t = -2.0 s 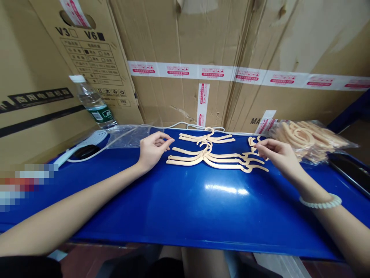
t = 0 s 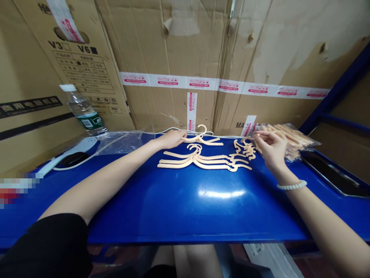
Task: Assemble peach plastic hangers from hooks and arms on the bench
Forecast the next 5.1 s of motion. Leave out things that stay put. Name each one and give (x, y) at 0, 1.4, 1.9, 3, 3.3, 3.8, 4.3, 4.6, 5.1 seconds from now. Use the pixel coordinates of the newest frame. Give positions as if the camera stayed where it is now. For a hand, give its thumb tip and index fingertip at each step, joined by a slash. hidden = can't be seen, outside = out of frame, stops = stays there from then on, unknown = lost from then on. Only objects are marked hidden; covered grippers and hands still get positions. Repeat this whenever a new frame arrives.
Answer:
peach plastic hanger body: (198, 137) (192, 150) (193, 152) (191, 153) (190, 167) (191, 161) stops
peach curved hanger arm piece: (253, 137) (240, 148) (236, 150) (241, 154) (236, 173) (233, 168) (234, 167) (233, 167) (237, 166)
left hand: (185, 139)/(185, 139) (176, 153)/(181, 153) (176, 154)/(183, 154) (170, 156)/(171, 159) (167, 167)/(167, 170) (170, 159)/(169, 163) (170, 157)/(170, 160) (173, 162)/(175, 164) (175, 163)/(176, 166)
right hand: (255, 135)/(255, 133) (225, 152)/(227, 155) (225, 153)/(228, 158) (239, 150)/(239, 150) (234, 170)/(236, 169) (232, 165)/(237, 166) (233, 164)/(238, 164) (232, 164)/(237, 164) (236, 148)/(239, 151)

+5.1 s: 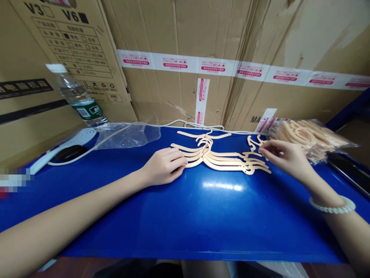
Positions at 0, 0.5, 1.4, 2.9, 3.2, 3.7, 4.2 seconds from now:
left hand: (184, 164)/(186, 167) (174, 154)/(184, 159) (171, 158)/(177, 167) (176, 154)/(178, 164) (174, 153)/(178, 159) (175, 148)/(180, 147) (190, 136)/(193, 134)
right hand: (259, 149)/(261, 152) (262, 145)/(264, 148) (261, 146)/(262, 148) (262, 146)/(263, 148) (263, 146)/(263, 148) (261, 148)/(254, 147) (256, 150)/(252, 153)

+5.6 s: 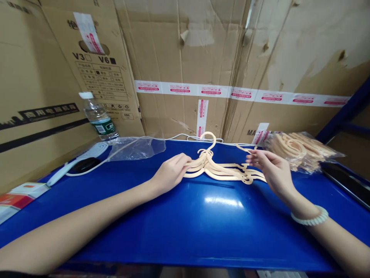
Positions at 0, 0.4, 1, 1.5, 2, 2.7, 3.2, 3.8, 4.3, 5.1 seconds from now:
peach plastic hanger body: (206, 154) (206, 159) (205, 162) (204, 165) (205, 161) (204, 158) (205, 176) stops
peach curved hanger arm piece: (250, 151) (257, 149) (251, 158) (250, 160) (257, 157) (259, 156) (255, 184) stops
bunch of peach hanger arm pieces: (253, 156) (253, 156) (253, 156) (253, 156) (253, 156) (253, 156) (253, 156) (253, 156) (259, 158) (248, 150)
left hand: (189, 165)/(192, 165) (187, 167)/(195, 165) (187, 168)/(195, 165) (188, 169)/(196, 166) (188, 170)/(198, 166) (185, 167)/(191, 165) (187, 177)/(183, 180) (185, 177)/(180, 179) (193, 185)/(196, 185) (192, 185)/(200, 184)
right hand: (256, 151)/(250, 152) (245, 158)/(247, 155) (241, 166)/(241, 169) (240, 168)/(243, 170) (241, 165)/(246, 167) (264, 152)/(263, 150) (256, 184)/(260, 183) (259, 167)/(262, 168) (274, 161)/(255, 153) (247, 153)/(245, 150)

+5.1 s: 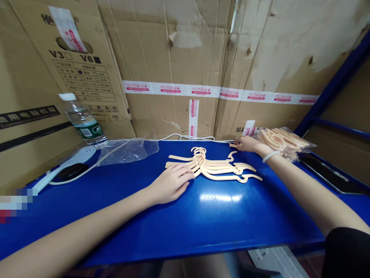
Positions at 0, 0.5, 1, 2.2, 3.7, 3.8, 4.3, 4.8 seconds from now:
peach plastic hanger body: (201, 167) (201, 167) (201, 167) (201, 166) (205, 153) stops
peach plastic hanger body: (201, 171) (201, 171) (201, 171) (200, 170) (207, 161) stops
peach curved hanger arm piece: hidden hidden hidden hidden (238, 144) (239, 144) (221, 143) (199, 166)
stack of peach plastic hangers: (199, 161) (199, 161) (199, 161) (202, 161) (205, 148) stops
left hand: (188, 181)/(195, 180) (188, 181)/(195, 180) (188, 181)/(195, 180) (189, 181)/(194, 176) (195, 192)/(203, 191) (196, 192)/(203, 192) (198, 195)/(210, 184) (194, 174)/(196, 165)
right hand: (236, 148)/(235, 146) (240, 147)/(232, 141) (241, 151)/(233, 144) (229, 183)/(225, 160) (245, 152)/(237, 148) (245, 151)/(238, 148) (229, 152)/(225, 143) (212, 189)/(200, 171)

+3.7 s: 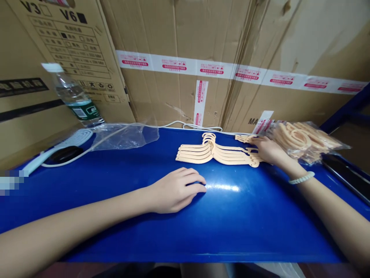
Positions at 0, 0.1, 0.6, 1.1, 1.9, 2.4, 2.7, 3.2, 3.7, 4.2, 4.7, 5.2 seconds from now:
peach plastic hanger body: (213, 158) (213, 158) (213, 158) (213, 158) (213, 150) (225, 147) (229, 149) (228, 154) (223, 151) (228, 139) (216, 165) (215, 160)
peach curved hanger arm piece: (255, 162) (255, 162) (255, 162) (255, 162) (258, 154) hidden hidden hidden hidden hidden (281, 173) (270, 169)
peach curved hanger arm piece: (251, 138) (252, 138) (234, 136) (204, 163) (164, 144) (166, 145) (173, 148) (175, 150) (167, 149) (167, 151) (165, 176) (165, 171)
left hand: (197, 192)/(206, 192) (197, 192)/(206, 192) (199, 196)/(216, 186) (197, 172)/(200, 160) (180, 149)/(173, 144) (182, 148)/(177, 149) (186, 153)/(180, 155) (185, 156)/(179, 157) (183, 158)/(174, 156) (187, 154)/(182, 158) (204, 211)/(207, 197) (201, 201)/(206, 188)
right hand: (258, 148)/(248, 143) (258, 148)/(249, 143) (242, 148)/(238, 137) (219, 193)/(205, 169) (226, 162)/(220, 153) (235, 157)/(237, 156) (238, 157)/(237, 154) (237, 157)/(234, 155) (234, 162)/(231, 161) (237, 155)/(234, 150) (231, 174)/(230, 177) (229, 167)/(228, 169)

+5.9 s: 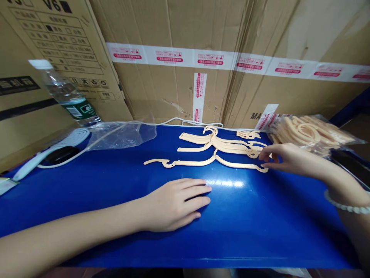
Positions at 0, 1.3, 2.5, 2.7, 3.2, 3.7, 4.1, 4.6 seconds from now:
peach curved hanger arm piece: hidden hidden hidden hidden hidden (253, 133) (257, 125) (219, 160)
left hand: (199, 214)/(215, 205) (197, 206)/(203, 182) (195, 197)/(202, 205) (198, 201)/(206, 205) (199, 205)/(208, 205) (198, 204)/(206, 205) (198, 204)/(211, 203) (199, 209)/(212, 165)
right hand: (263, 164)/(262, 163) (261, 166)/(265, 164) (253, 145)/(251, 135) (253, 145)/(248, 136) (253, 146)/(247, 142) (251, 142)/(245, 139) (257, 139)/(249, 126) (228, 185)/(214, 161)

